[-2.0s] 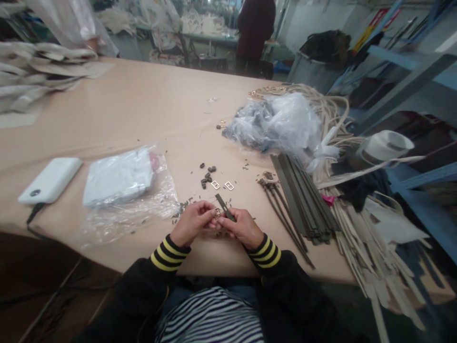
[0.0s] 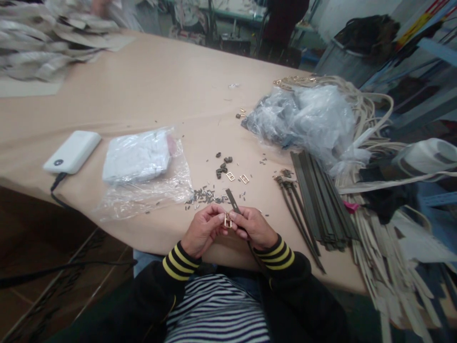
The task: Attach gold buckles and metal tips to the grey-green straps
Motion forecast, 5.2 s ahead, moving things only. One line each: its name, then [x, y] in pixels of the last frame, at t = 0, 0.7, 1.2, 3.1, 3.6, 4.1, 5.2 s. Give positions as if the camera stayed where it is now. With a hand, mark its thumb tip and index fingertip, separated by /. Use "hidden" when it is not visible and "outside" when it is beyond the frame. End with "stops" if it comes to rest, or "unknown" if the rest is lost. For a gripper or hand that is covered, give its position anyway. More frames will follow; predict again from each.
grey-green strap: [238, 212] [241, 205] [243, 219] hidden hidden hidden [235, 236]
gold buckle: [228, 221] [228, 217] [227, 220] hidden hidden hidden [220, 232]
right hand: [228, 212]/[232, 224] [231, 206]/[232, 214] [231, 218]/[225, 218] unknown

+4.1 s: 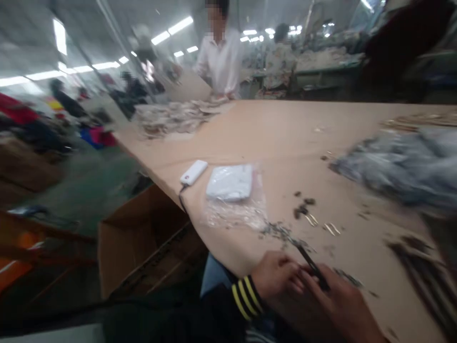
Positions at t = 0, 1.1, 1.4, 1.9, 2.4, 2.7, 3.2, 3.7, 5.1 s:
grey-green strap: hidden [323, 291] [324, 301] [311, 289] [307, 280] [300, 275] [301, 275] [308, 281] [323, 294]
gold buckle: hidden [303, 275] [300, 278] [322, 296] [320, 295] [318, 297] [318, 294] [320, 297] [323, 292]
left hand: [310, 266]/[306, 278] [306, 266]/[299, 271] [310, 275]/[301, 282] [323, 295]/[320, 310] [316, 285]/[310, 286] [316, 283]/[308, 287] [319, 287]/[310, 288] [320, 290]/[318, 295] [318, 293]/[328, 294]

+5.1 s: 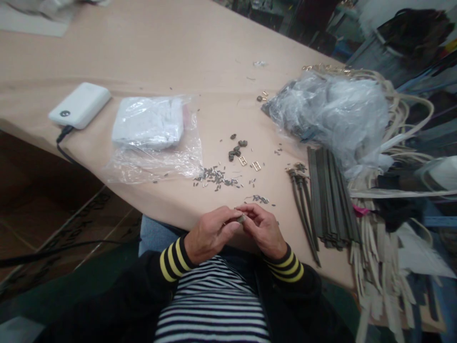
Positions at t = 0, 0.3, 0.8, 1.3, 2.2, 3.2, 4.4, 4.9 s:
grey-green strap: [241, 220] [239, 227] [245, 227] [245, 225] [247, 224] [248, 230] [232, 195] [230, 195]
gold buckle: [241, 219] [238, 226] [235, 228] [235, 225] [234, 222] [231, 225] hidden hidden
left hand: [236, 222]/[244, 220] [237, 223]/[241, 225] [236, 230]/[233, 232] [232, 227]/[231, 227] [228, 223]/[229, 229] [234, 230]/[228, 220] [229, 196]/[221, 202] unknown
right hand: [238, 216]/[236, 211] [237, 223]/[234, 220] [237, 228]/[232, 226] [237, 226]/[232, 223] [237, 225]/[236, 220] [236, 233]/[239, 236] [238, 183]/[234, 182] [233, 151]/[225, 153]

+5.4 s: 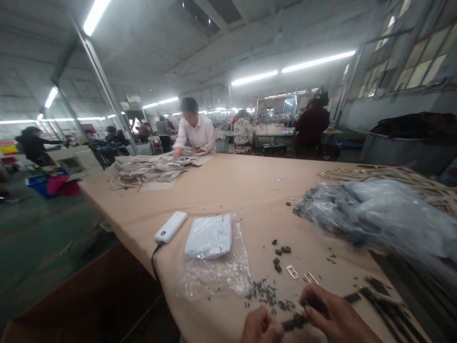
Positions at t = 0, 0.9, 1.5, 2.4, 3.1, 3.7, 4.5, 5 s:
grey-green strap: [293, 324] outside [340, 341] [342, 339] [346, 339] outside outside outside
small grey-green keeper loop: [303, 302] outside outside outside outside outside outside outside
left hand: [285, 321]/[276, 333] outside outside outside outside outside outside outside
right hand: [307, 304]/[305, 310] outside outside outside outside outside outside/[318, 336] outside

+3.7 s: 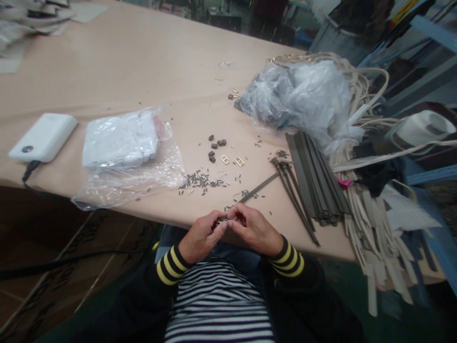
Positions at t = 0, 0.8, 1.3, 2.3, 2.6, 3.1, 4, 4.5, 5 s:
grey-green strap: [250, 195] [244, 206] [241, 222] [238, 223] [238, 223] [238, 225] [234, 224] [231, 224] [238, 225]
gold buckle: [220, 221] [208, 216] [212, 223] [213, 223] stops
left hand: [228, 225]/[232, 220] [216, 217]/[219, 218] [220, 224]/[222, 227] [221, 225]/[223, 227] [222, 224]/[224, 227] [223, 227]/[225, 228] [224, 227]/[226, 223] stops
right hand: [229, 223]/[229, 222] [234, 210]/[231, 198] [236, 227]/[237, 233] [232, 229]/[235, 231] [231, 228]/[236, 231] [230, 229]/[236, 232] [227, 228]/[235, 235] unknown

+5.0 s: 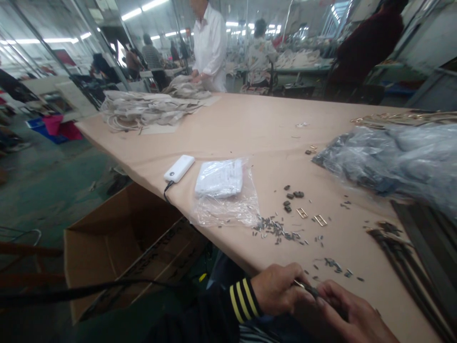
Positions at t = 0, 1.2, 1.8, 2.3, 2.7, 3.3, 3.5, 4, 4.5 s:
grey-green strap: [328, 301] [327, 301] [376, 284] [432, 289] [447, 303] stops
gold buckle: [300, 284] [298, 287] [340, 257] [381, 228] [406, 242] stops
small grey-green keeper loop: [314, 293] [316, 296] [356, 268] hidden hidden hidden hidden hidden hidden
grey-green strap: hidden hidden hidden hidden [427, 228] [310, 281] [311, 279] [309, 284] [311, 279]
left hand: [313, 299]/[313, 288] [313, 303]/[317, 300] [316, 266]/[336, 260] [312, 259]/[319, 255] [311, 252]/[311, 242] [309, 265]/[308, 276] [305, 264]/[296, 277] [312, 272]/[302, 278] [307, 283]/[312, 280]
right hand: [313, 297]/[322, 310] [327, 307]/[331, 310] [367, 277]/[363, 282] [425, 243]/[420, 244] [442, 251]/[428, 247] [315, 291]/[313, 292] [311, 285]/[311, 293] [312, 291]/[311, 289] [310, 287]/[309, 284]

